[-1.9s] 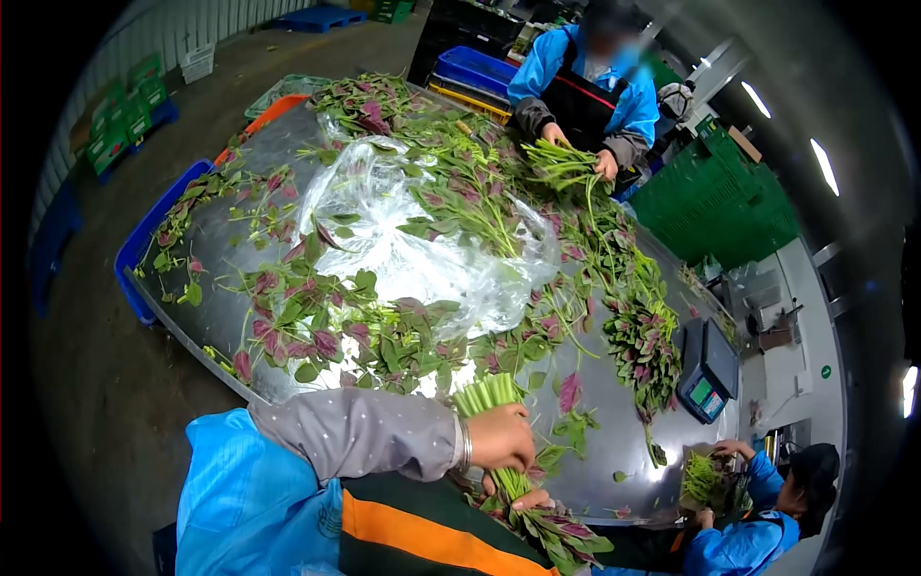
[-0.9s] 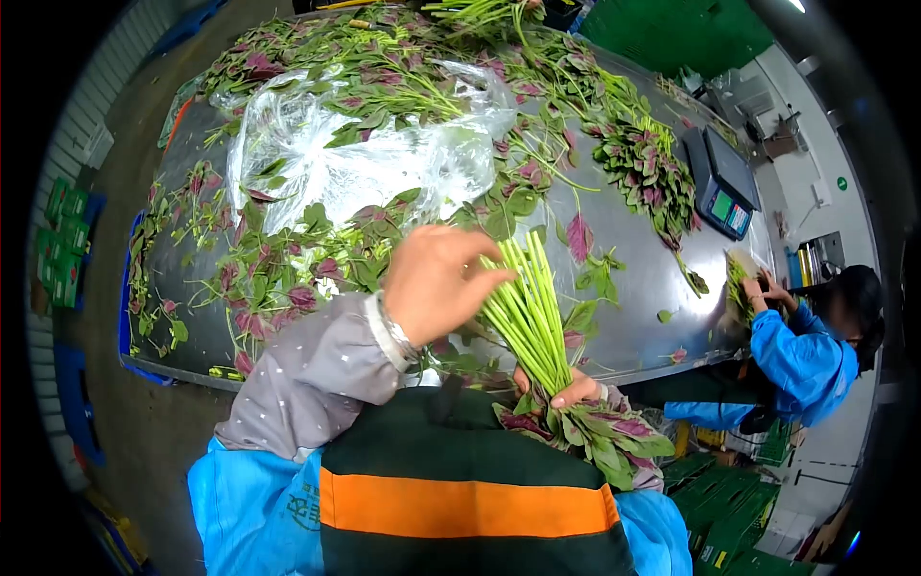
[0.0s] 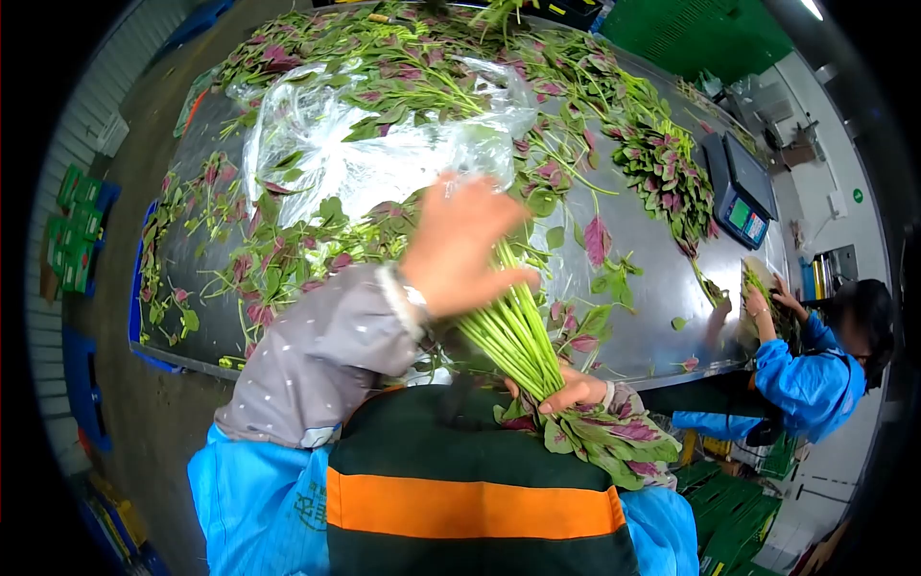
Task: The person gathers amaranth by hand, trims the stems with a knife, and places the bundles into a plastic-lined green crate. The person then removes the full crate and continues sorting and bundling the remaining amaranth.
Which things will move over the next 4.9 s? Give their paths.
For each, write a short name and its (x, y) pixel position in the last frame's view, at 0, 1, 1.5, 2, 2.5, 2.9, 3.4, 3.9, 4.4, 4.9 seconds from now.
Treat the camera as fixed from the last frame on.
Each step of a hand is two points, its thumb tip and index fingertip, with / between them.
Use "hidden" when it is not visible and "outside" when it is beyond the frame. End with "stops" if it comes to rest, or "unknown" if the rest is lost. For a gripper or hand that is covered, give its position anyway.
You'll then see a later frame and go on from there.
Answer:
bunch of amaranth with green stems and purple-green leaves: (544, 372) (533, 319) (534, 261) (574, 225) (492, 279) (493, 279) (521, 215) (490, 267) (476, 268) (477, 261)
left hand: (531, 260)/(524, 225) (567, 335)/(577, 316) (541, 341)/(550, 340) (492, 325)/(496, 308) (488, 351)/(489, 338) (486, 354)/(489, 346) (404, 292)/(417, 280) (475, 307)/(476, 300) (487, 350)/(487, 327) (459, 331)/(463, 323)
right hand: (544, 413)/(505, 376) (528, 360)/(509, 266) (528, 369)/(496, 367) (523, 360)/(510, 350) (496, 346)/(478, 342) (490, 343)/(479, 342) (608, 308)/(599, 309) (552, 312)/(535, 309) (481, 324)/(468, 326) (562, 309)/(557, 321)

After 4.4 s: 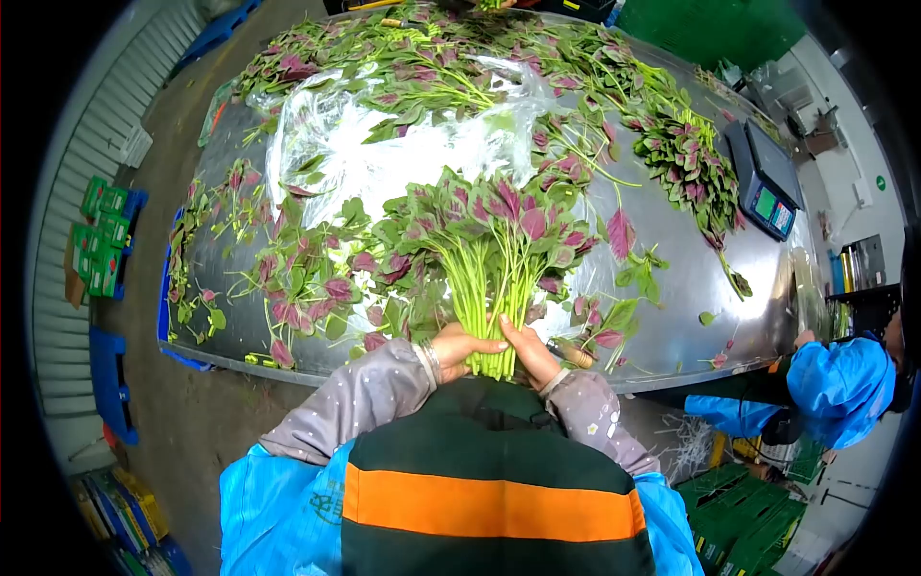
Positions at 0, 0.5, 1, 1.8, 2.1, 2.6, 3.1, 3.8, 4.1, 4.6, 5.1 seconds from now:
bunch of amaranth with green stems and purple-green leaves: (494, 262) (494, 255) (501, 249) (507, 250) (501, 259) (497, 253) (482, 262) stops
left hand: (505, 344)/(506, 322) (477, 326)/(482, 317) (498, 333)/(499, 330) (500, 338)/(506, 335) (497, 332)/(504, 332) (495, 330)/(499, 312) (504, 348)/(509, 323) (487, 359)/(493, 329) stops
right hand: (500, 318)/(487, 322) (581, 302)/(576, 315) (515, 307)/(519, 293) (541, 333)/(546, 335) (539, 344)/(536, 345) (573, 300)/(567, 293) (503, 309)/(487, 306) (478, 335)/(470, 329) (510, 289)/(521, 266) (503, 288)/(503, 284) (532, 315)/(538, 298)

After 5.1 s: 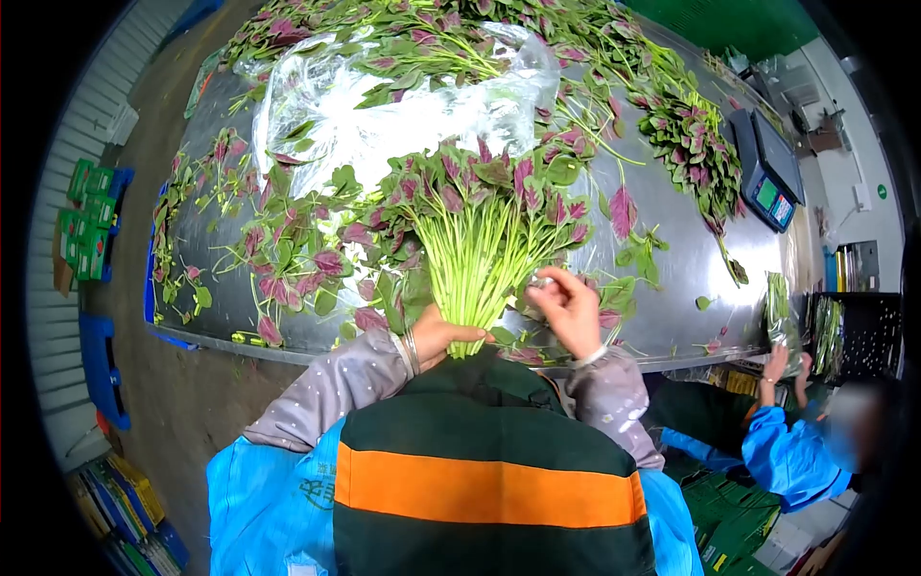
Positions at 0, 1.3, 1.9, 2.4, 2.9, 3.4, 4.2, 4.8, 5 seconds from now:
bunch of amaranth with green stems and purple-green leaves: (479, 238) (476, 238) (490, 241) (492, 246) (534, 236) (546, 251) (538, 250) (548, 247) (554, 247)
left hand: (484, 334)/(489, 307) (486, 338)/(493, 308) (486, 334)/(488, 320) (472, 322)/(471, 321) (359, 246)/(376, 255) (448, 267)/(458, 279) (482, 324)/(463, 308) (480, 271)/(450, 272) (514, 261)/(488, 259)
right hand: (534, 293)/(541, 275) (547, 313)/(550, 296) (476, 312)/(470, 292) (480, 313)/(474, 293) (505, 308)/(504, 289) (515, 304)/(512, 293) (502, 309)/(505, 296) (517, 310)/(516, 296) (515, 314)/(516, 297)

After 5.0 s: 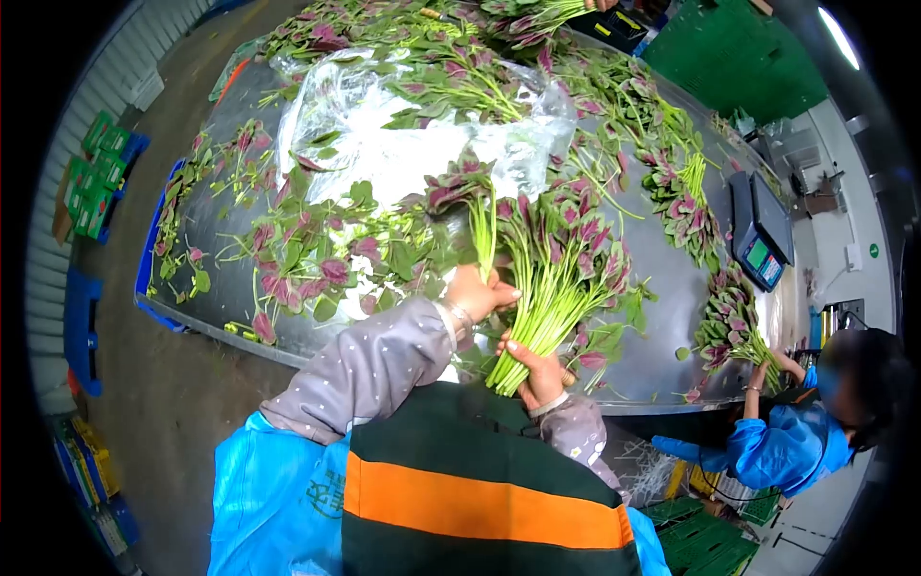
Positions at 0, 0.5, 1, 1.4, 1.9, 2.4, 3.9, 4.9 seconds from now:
bunch of amaranth with green stems and purple-green leaves: (554, 285) (560, 286) (558, 282) (549, 279) (577, 281) (531, 284) (537, 286) (517, 274)
left hand: (515, 294)/(492, 289) (504, 282)/(487, 283) (504, 272)/(497, 264) (511, 304)/(498, 300) (428, 258)/(432, 251) (516, 355)/(515, 335) (368, 349)/(358, 315) (522, 358)/(526, 348)
right hand: (512, 343)/(513, 328) (530, 345)/(522, 332) (523, 347)/(517, 332) (515, 348)/(510, 336) (540, 338)/(536, 322) (497, 337)/(493, 322) (499, 346)/(495, 326) (551, 352)/(548, 359)

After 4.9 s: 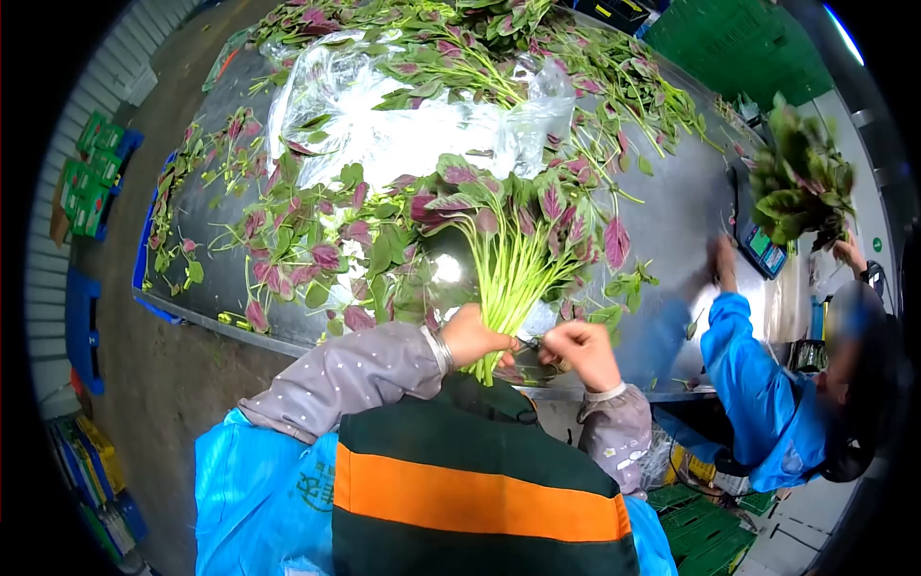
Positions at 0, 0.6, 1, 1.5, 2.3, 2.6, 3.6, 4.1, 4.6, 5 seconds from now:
bunch of amaranth with green stems and purple-green leaves: (511, 256) (499, 228) (502, 241) (499, 238) (490, 243) (490, 238) (488, 231) (476, 219) (489, 218) (481, 222)
left hand: (515, 344)/(520, 333) (508, 335)/(513, 329) (513, 342)/(516, 335) (510, 341)/(509, 335) (510, 340)/(508, 337) (507, 339)/(509, 332) (506, 338)/(508, 316) (496, 324)/(494, 303) stops
right hand: (545, 338)/(543, 345) (492, 354)/(491, 349) (550, 287)/(563, 262) (517, 274)/(531, 275) (536, 277)/(541, 270) (527, 284)/(531, 283) (569, 311)/(559, 284) (579, 349)/(576, 344) (499, 267)/(512, 260) (507, 261)/(515, 257)

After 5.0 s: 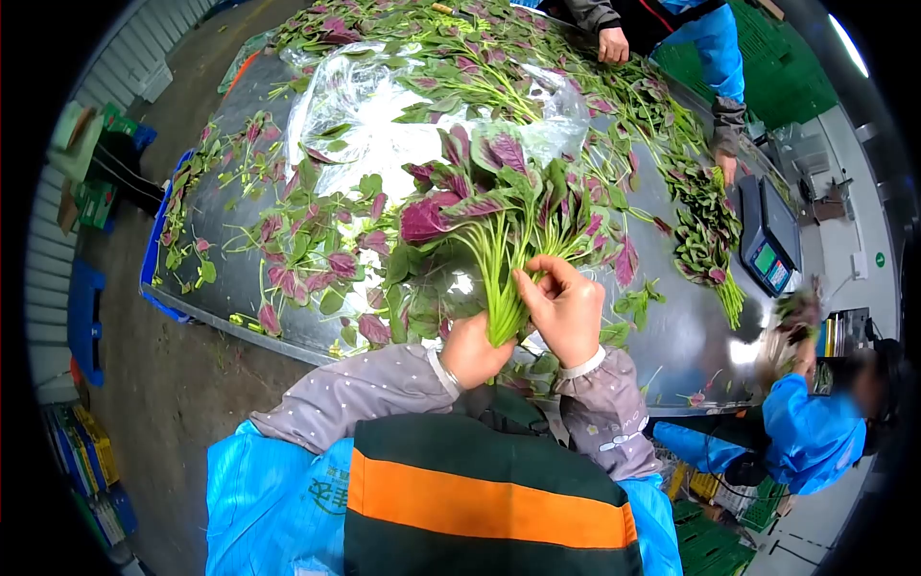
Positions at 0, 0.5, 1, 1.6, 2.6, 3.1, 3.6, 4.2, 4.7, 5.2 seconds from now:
bunch of amaranth with green stems and purple-green leaves: (501, 238) (506, 236) (508, 237) (551, 271) (521, 266) (493, 263) (497, 261) (493, 250) (491, 256) (512, 256)
left hand: (515, 339)/(512, 321) (514, 338)/(511, 321) (517, 336)/(515, 315) (498, 333)/(484, 305) (497, 382)/(510, 361) (496, 389)/(499, 370) (495, 384)/(499, 364) (495, 378)/(493, 354) (490, 376)/(490, 355) (492, 371)/(487, 340)
right hand: (527, 275)/(534, 272) (523, 272)/(529, 275) (516, 384)/(515, 381) (504, 294)/(489, 288) (512, 328)/(503, 314) (541, 279)/(564, 257) (538, 412)/(536, 403) (510, 332)/(513, 324) (563, 296)/(574, 260) (542, 387)/(537, 371)

